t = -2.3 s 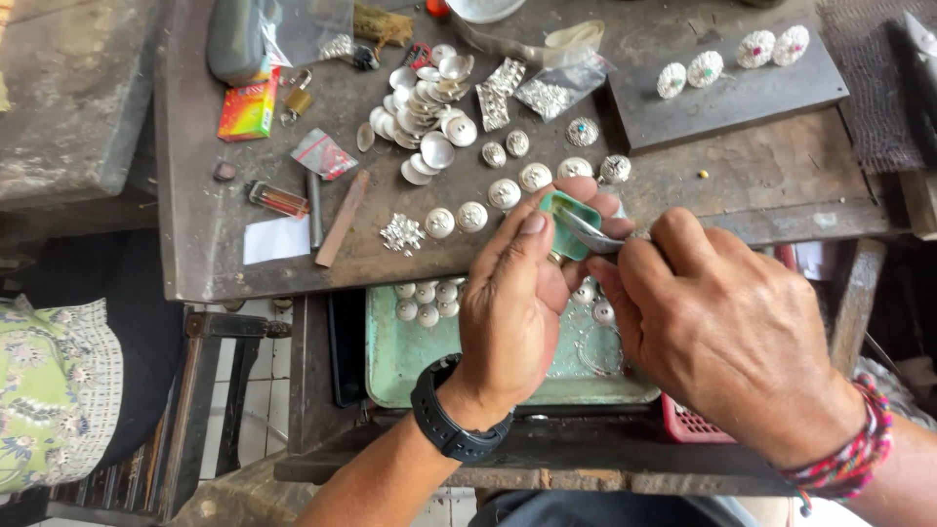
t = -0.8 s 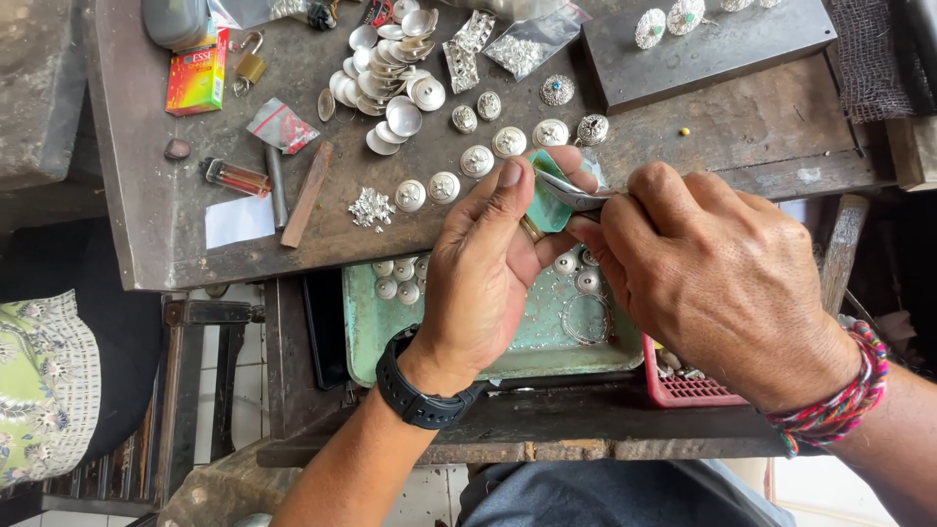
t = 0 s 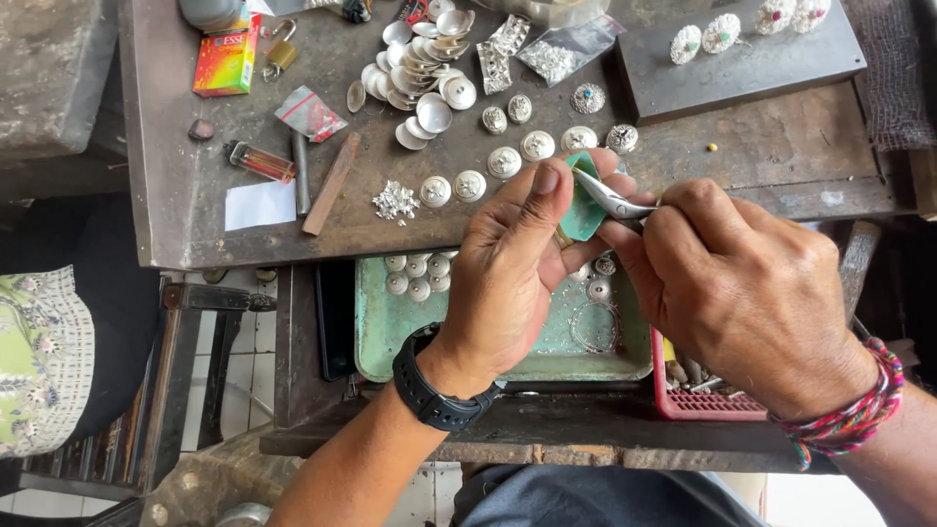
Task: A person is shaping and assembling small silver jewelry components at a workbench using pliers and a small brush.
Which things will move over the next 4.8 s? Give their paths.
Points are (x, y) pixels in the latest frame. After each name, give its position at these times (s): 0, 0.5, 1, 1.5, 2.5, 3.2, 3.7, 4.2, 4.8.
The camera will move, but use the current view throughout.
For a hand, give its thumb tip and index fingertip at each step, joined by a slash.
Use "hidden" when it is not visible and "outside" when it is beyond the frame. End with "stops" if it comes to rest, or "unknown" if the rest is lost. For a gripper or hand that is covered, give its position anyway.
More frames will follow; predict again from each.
small green plastic cup: (581, 196) (540, 193) (497, 201) (483, 196) (660, 327) (586, 261) (515, 209) (503, 187) (461, 174)
steel pliers: (622, 206) (624, 207) (603, 240) (606, 234) outside outside stops
tiny yellow lump: hidden (592, 158) (568, 196) (577, 192) (595, 185) hidden hidden hidden hidden
left hand: (557, 173)/(615, 171) (506, 173)/(571, 156) (481, 154)/(534, 166) (562, 193)/(543, 175) (729, 356)/(720, 356) (662, 264)/(656, 253) (488, 181)/(551, 166) (456, 141)/(539, 139) (405, 128)/(490, 130)
right hand: (612, 220)/(672, 248) (627, 234)/(685, 273) (618, 271)/(665, 316) (613, 267)/(653, 313) outside (681, 287)/(680, 260) unknown

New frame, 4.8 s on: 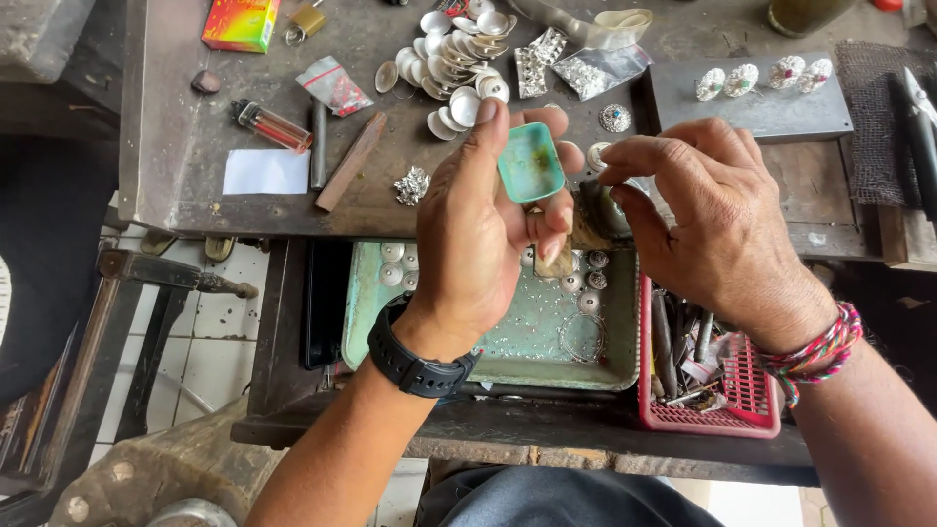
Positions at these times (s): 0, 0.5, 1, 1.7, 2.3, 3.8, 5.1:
small green plastic cup: (530, 162) (531, 163) (532, 163) (531, 163) (534, 164) (634, 211) (629, 217)
left hand: (491, 109)/(562, 125) (489, 109)/(567, 124) (491, 110)/(567, 123) (491, 108)/(565, 124) (496, 109)/(571, 128) (661, 253)/(648, 174) (654, 253)/(656, 177)
right hand: (628, 184)/(611, 154) (636, 172)/(630, 163) (632, 183)/(621, 173) (642, 173)/(656, 169) (662, 198)/(654, 185) (695, 196)/(763, 218) (689, 229)/(705, 246)

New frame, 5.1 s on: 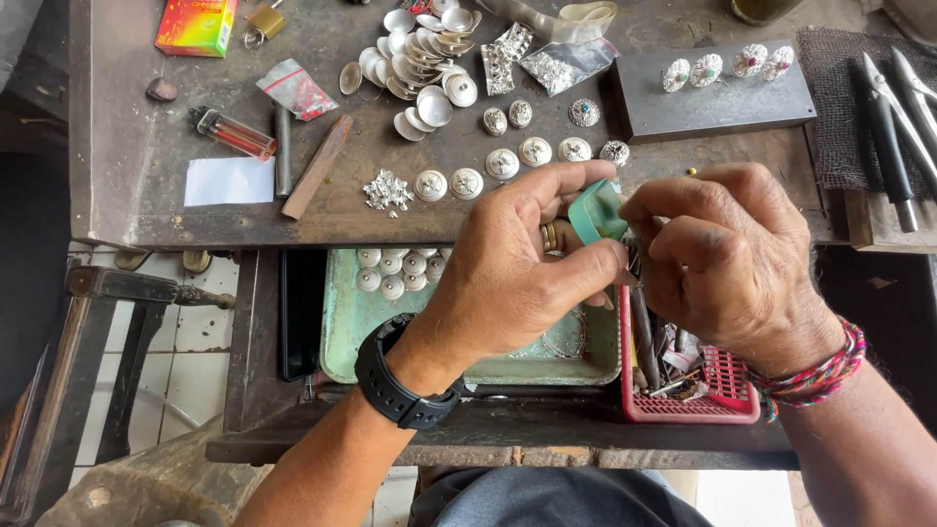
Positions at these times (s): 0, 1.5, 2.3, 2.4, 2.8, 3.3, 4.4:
small green plastic cup: (597, 214) (610, 216) (540, 148) (533, 145) (530, 146) (525, 143) (528, 158)
left hand: (622, 250)/(622, 173) (620, 259)/(637, 169) (566, 185)/(550, 101) (561, 180)/(540, 99) (558, 177)/(537, 98) (552, 173)/(535, 97) (566, 189)/(537, 115)
right hand: (657, 223)/(673, 241) (662, 197)/(726, 192) (746, 166)/(781, 109) (661, 219)/(692, 124) (613, 236)/(607, 140) (592, 238)/(615, 147) (593, 303)/(625, 167)

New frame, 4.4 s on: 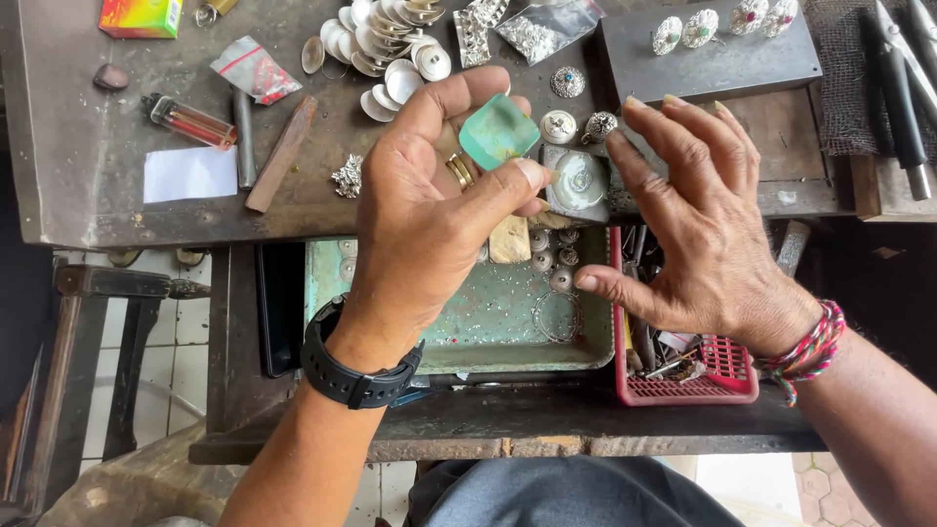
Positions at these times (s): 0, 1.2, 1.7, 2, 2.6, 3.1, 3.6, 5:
small green plastic cup: (498, 133) (494, 145) (586, 190) (606, 207) (632, 242) (640, 234) (619, 223) (531, 132)
left hand: (540, 166)/(506, 84) (519, 172)/(504, 102) (615, 240)/(611, 150) (630, 255)/(637, 154) (653, 289)/(668, 205) (658, 282)/(659, 192) (643, 266)/(643, 185) (556, 161)/(545, 96)
right hand: (577, 289)/(608, 139) (633, 297)/(605, 207) (671, 303)/(687, 173) (659, 299)/(703, 168) (689, 281)/(747, 142) (659, 288)/(716, 177) (653, 256)/(647, 188) (637, 267)/(647, 154)

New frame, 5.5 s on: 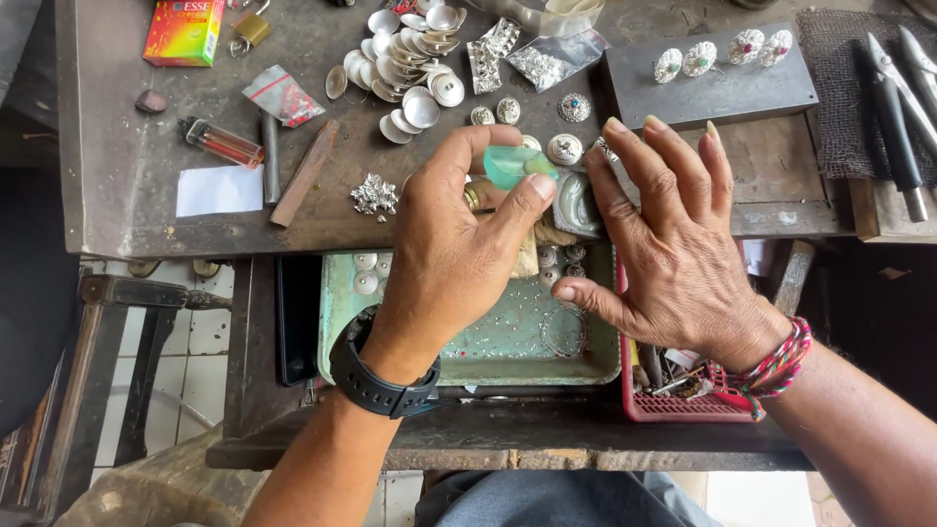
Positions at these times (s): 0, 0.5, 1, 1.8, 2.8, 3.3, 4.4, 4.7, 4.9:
small green plastic cup: (518, 167) (515, 164) (607, 218) (613, 228) (586, 186) (620, 223) (525, 159) stops
left hand: (543, 182)/(528, 144) (538, 176)/(522, 138) (626, 255)/(623, 180) (630, 270)/(632, 189) (603, 227)/(595, 149) (640, 259)/(629, 184) (550, 178)/(527, 136) stops
right hand: (556, 298)/(590, 157) (585, 298)/(579, 209) (664, 306)/(672, 192) (655, 277)/(678, 180) (811, 317)/(692, 191) (752, 338)/(656, 219) (582, 252)/(595, 170) (582, 248)/(583, 172) (581, 250)/(575, 175)

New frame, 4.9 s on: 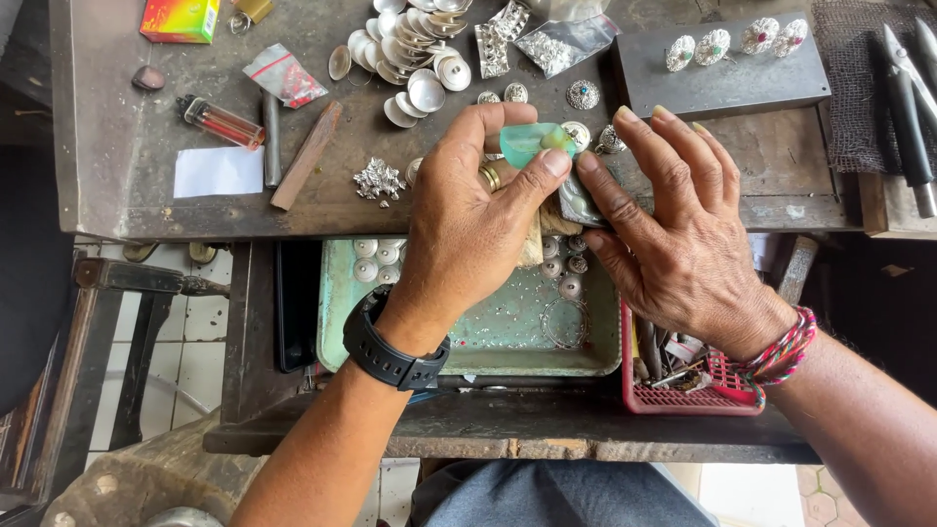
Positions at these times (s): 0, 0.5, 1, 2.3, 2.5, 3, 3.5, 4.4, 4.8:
small green plastic cup: (536, 143) (544, 143) (596, 163) (637, 227) (611, 173) (638, 211) (612, 192) (541, 140) (540, 139)
left hand: (560, 157)/(539, 124) (565, 153)/(543, 123) (619, 203)/(600, 127) (662, 268)/(660, 187) (624, 217)/(611, 142) (654, 253)/(641, 172) (630, 222)/(615, 171) (568, 152)/(538, 118) (564, 149)/(540, 119)
right hand: (588, 236)/(584, 159) (598, 260)/(579, 208) (713, 272)/(708, 169) (661, 290)/(652, 200) (717, 310)/(701, 212) (718, 342)/(678, 217) (661, 246)/(678, 174) (607, 257)/(633, 153) (584, 242)/(583, 150)

